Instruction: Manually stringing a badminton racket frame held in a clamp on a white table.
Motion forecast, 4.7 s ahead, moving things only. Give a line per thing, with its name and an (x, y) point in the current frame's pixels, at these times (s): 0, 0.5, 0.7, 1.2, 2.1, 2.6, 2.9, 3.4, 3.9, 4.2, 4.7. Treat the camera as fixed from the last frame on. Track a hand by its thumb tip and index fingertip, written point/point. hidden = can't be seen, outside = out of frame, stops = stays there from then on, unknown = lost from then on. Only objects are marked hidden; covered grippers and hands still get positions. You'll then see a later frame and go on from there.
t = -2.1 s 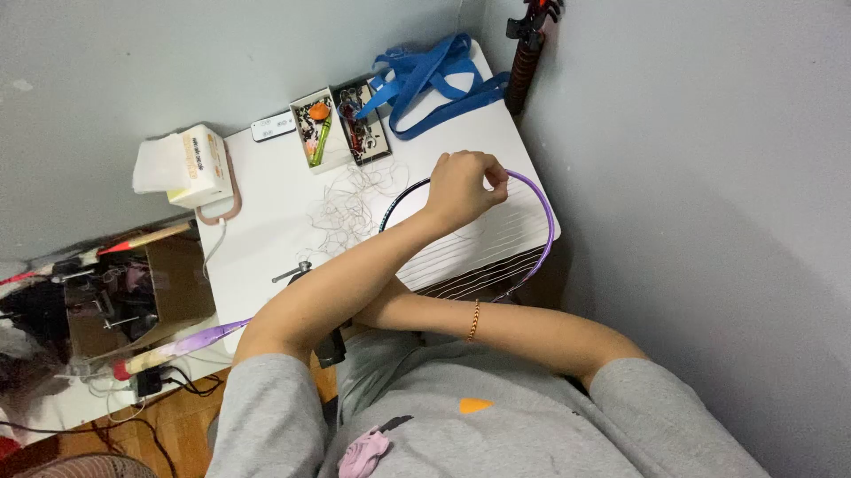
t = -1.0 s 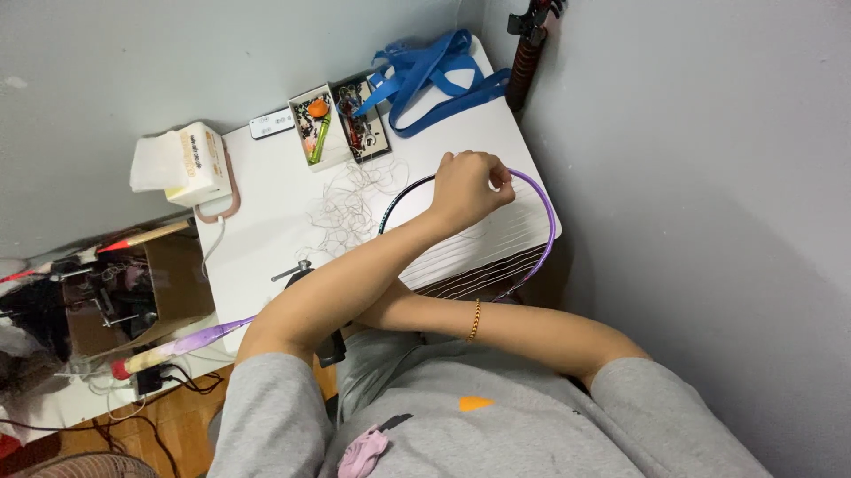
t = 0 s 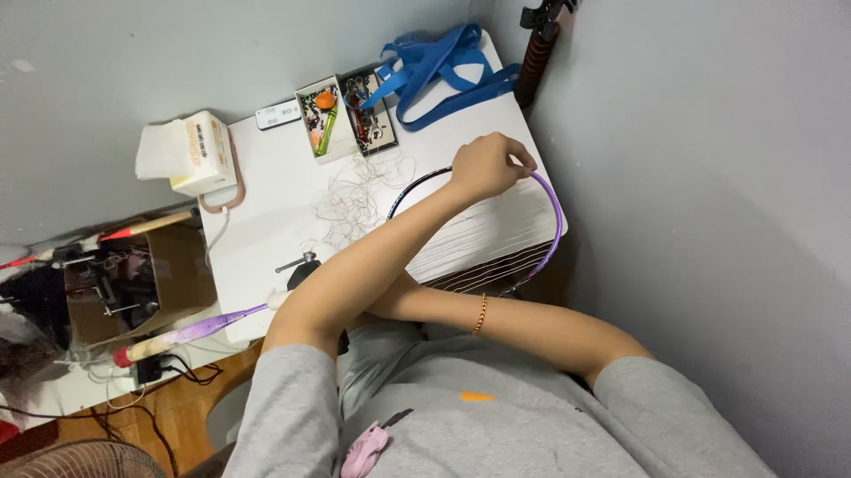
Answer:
thin white racket string: (356, 199) (339, 196) (359, 198) (370, 193) (385, 190) (382, 216) (385, 208) (380, 220) (362, 210) (335, 194) (344, 206)
left hand: (527, 174)/(530, 170) (434, 72)/(435, 61) (259, 70)/(242, 62) (430, 260)/(436, 275) (277, 172)/(297, 180) (324, 172)/(303, 158) (297, 226)/(308, 214) (408, 215)/(390, 210) (135, 164)/(151, 156) (405, 234)/(418, 227) (247, 169)/(242, 160)
right hand: (340, 296)/(347, 282) (376, 281)/(354, 224) (487, 146)/(456, 151) (362, 349)/(333, 365) (386, 255)/(364, 231) (338, 317)/(314, 321) (331, 280)/(330, 251) (403, 286)/(400, 288) (525, 157)/(511, 151) (355, 325)/(348, 333) (436, 222)/(429, 209)

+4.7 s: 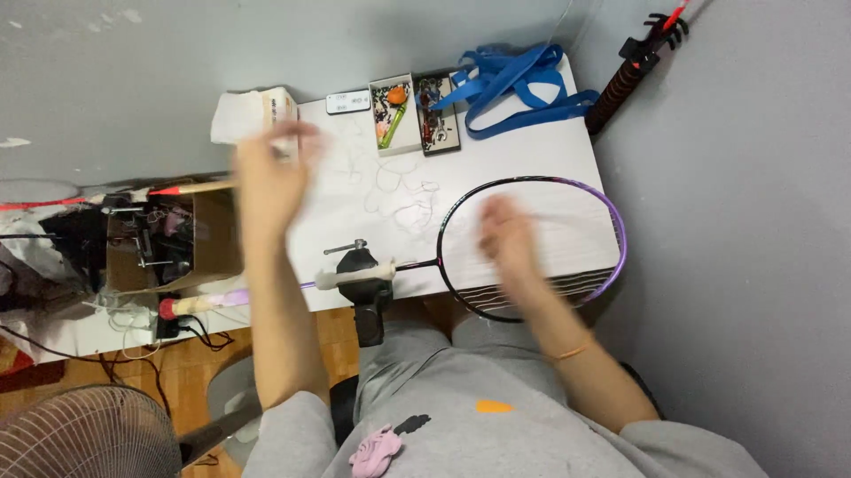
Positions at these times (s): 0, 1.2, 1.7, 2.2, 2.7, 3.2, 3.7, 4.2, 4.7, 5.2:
thin white racket string: (402, 197) (407, 199) (409, 202) (392, 181) (399, 184) (405, 182) stops
left hand: (321, 144)/(316, 134) (280, 154)/(295, 151) (134, 150)/(152, 145) (474, 199)/(469, 191) (515, 122)/(528, 123) (555, 164)/(604, 131) (574, 168)/(576, 169) (584, 157)/(583, 160) (586, 174)/(583, 175) (579, 166)/(575, 173)
right hand: (484, 228)/(479, 214) (566, 186)/(557, 172) (577, 181)/(565, 179) (482, 233)/(487, 249) (572, 172)/(578, 158) (622, 152)/(613, 161) (629, 151)/(613, 160) (634, 169)/(638, 170) (644, 165)/(638, 164) (641, 164)/(637, 165)

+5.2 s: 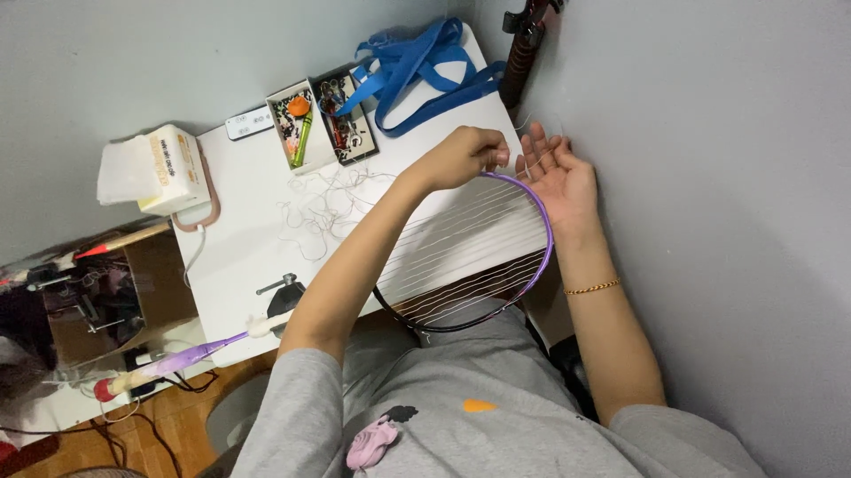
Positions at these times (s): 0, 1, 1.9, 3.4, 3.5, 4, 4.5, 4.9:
thin white racket string: (327, 207) (326, 208) (318, 227) (370, 200) stops
left hand: (499, 157)/(498, 164) (500, 194)/(508, 183) (420, 199)/(417, 202) (372, 241)/(384, 228) (374, 240)/(384, 227) (375, 229)/(385, 224) stops
right hand: (562, 140)/(557, 143) (562, 138)/(556, 144) (538, 224)/(540, 148) (396, 235)/(405, 235) (393, 236)/(401, 234) stops

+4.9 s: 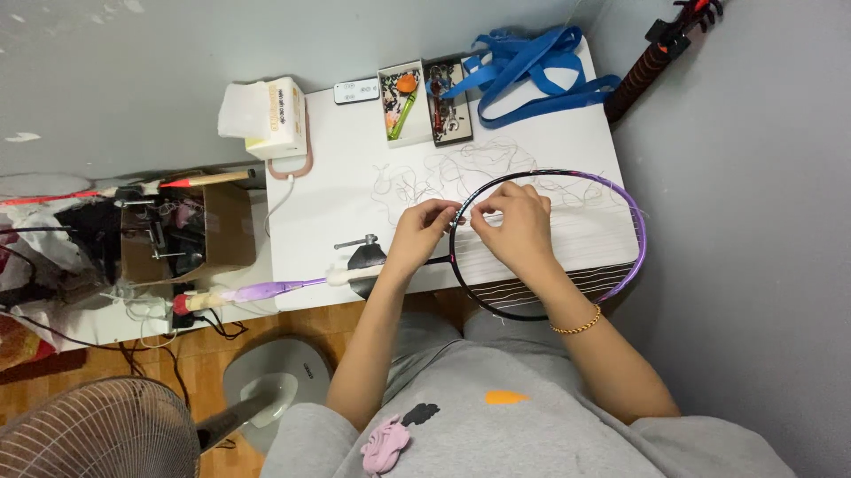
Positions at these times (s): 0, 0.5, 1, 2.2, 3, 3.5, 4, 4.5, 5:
thin white racket string: (452, 175) (451, 175) (449, 174) (437, 189) (443, 181) (453, 191) (412, 202) (385, 180) (407, 172)
left hand: (453, 209)/(461, 208) (454, 205)/(461, 209) (455, 207)/(462, 208) (399, 233)/(414, 233) (371, 190)/(389, 207) (291, 177)/(276, 172) (403, 210)/(379, 191) (284, 151)/(306, 163) (444, 199)/(437, 180)
right hand: (473, 213)/(480, 214) (473, 213)/(478, 213) (468, 215)/(472, 213) (343, 321)/(326, 316) (304, 153)/(299, 174) (410, 154)/(427, 182) (342, 73)/(331, 106) (436, 198)/(436, 191) (394, 73)/(386, 89)

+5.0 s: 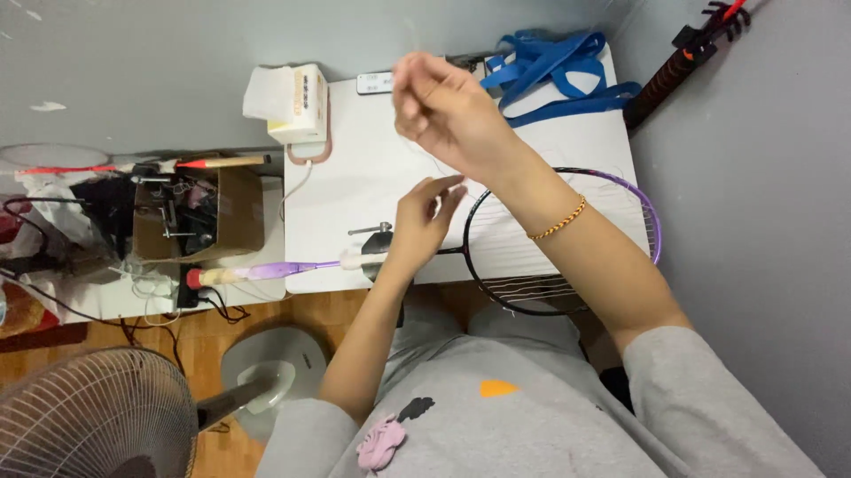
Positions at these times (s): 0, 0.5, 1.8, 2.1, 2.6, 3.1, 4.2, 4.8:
thin white racket string: (425, 166) (408, 187) (405, 181) (409, 195) (378, 146) (405, 167) (370, 181) (392, 178)
left hand: (459, 196)/(453, 178) (355, 170)/(341, 145) (336, 150)/(346, 139) (224, 136)/(237, 129) (415, 187)/(431, 186) (366, 153)/(355, 157) (432, 184)/(443, 191) (434, 189)/(447, 193)
right hand: (424, 65)/(415, 80) (436, 139)/(442, 162) (421, 137)/(412, 119) (448, 206)/(449, 207) (368, 126)/(367, 121) (437, 125)/(441, 135) (415, 158)/(405, 152) (610, 187)/(607, 186)

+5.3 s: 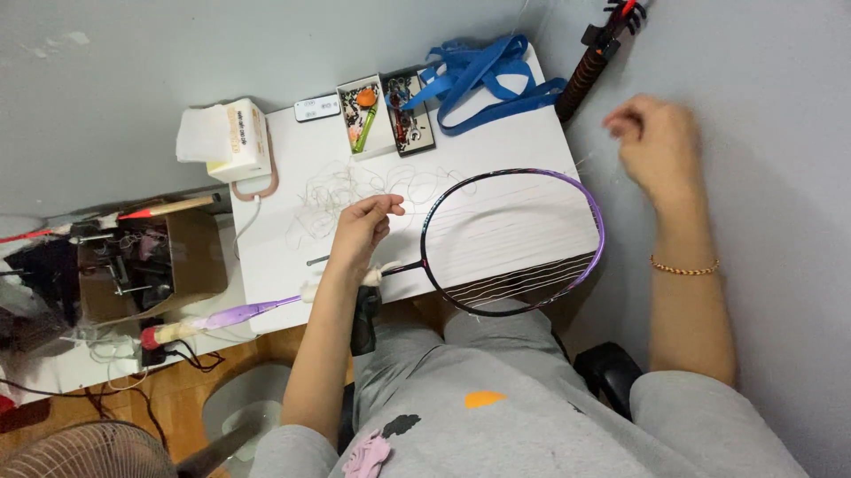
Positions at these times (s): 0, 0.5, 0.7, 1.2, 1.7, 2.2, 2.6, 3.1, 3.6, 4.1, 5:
thin white racket string: (348, 193) (345, 193) (346, 193) (355, 193) (326, 199) (352, 193) (377, 209) (339, 190) stops
left hand: (388, 198)/(402, 201) (385, 203)/(397, 206) (384, 202)/(396, 205) (315, 182)/(329, 184) (395, 210)/(399, 182) (305, 177)/(320, 183) (363, 185)/(371, 178) (427, 198)/(431, 200) (426, 198)/(432, 199) (428, 200)/(434, 201) (431, 203)/(434, 199)
right hand: (620, 123)/(612, 122) (559, 177)/(559, 181) (610, 157)/(609, 158) (449, 204)/(449, 180) (360, 86)/(358, 94) (386, 208)/(393, 219) (397, 257)/(393, 252) (414, 259)/(406, 251) stops

